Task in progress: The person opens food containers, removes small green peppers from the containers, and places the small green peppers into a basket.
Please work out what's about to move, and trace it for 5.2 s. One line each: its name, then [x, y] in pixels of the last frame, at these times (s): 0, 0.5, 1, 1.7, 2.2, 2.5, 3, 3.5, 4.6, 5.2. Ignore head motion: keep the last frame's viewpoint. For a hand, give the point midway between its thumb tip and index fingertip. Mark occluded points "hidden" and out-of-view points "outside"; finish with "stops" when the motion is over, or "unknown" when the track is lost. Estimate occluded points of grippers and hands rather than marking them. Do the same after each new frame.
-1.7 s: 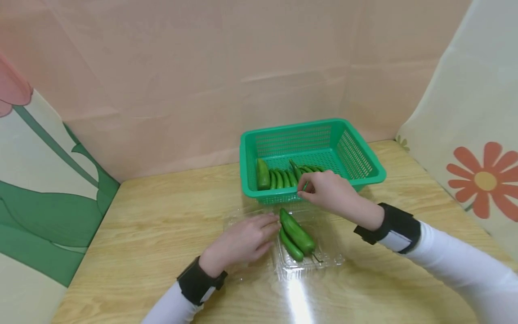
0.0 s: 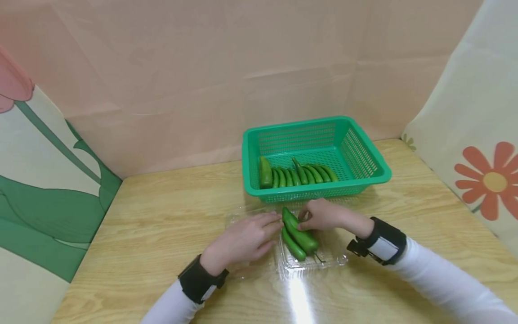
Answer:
large thick green pepper: [300, 232] [300, 232] [300, 232] [300, 233] [298, 233] [298, 232] [298, 232] [298, 231] [301, 223] [310, 212]
right hand: [311, 226] [311, 226] [311, 226] [310, 226] [308, 227] [308, 225] [307, 224] [306, 224] [313, 215] [321, 204]

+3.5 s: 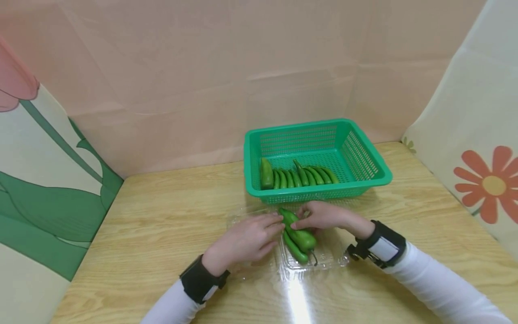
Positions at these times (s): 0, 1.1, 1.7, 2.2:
large thick green pepper: [299, 232] [302, 223] [311, 213] [317, 186]
right hand: [307, 225] [314, 216] [323, 205] [330, 182]

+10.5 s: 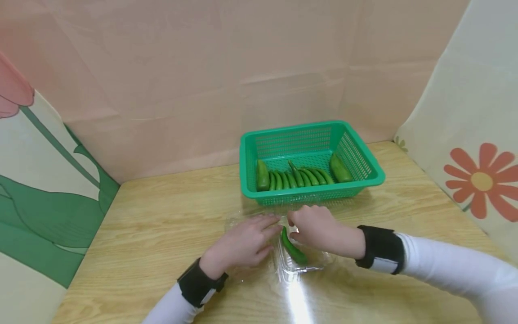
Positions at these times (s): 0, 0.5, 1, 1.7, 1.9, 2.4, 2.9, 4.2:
small curved green pepper: [291, 248] [291, 248] [292, 251] [295, 242] [296, 240] [298, 233] [305, 223] [322, 163]
right hand: [306, 232] [307, 244] [305, 246] [311, 242] [311, 241] [314, 234] [320, 226] [331, 158]

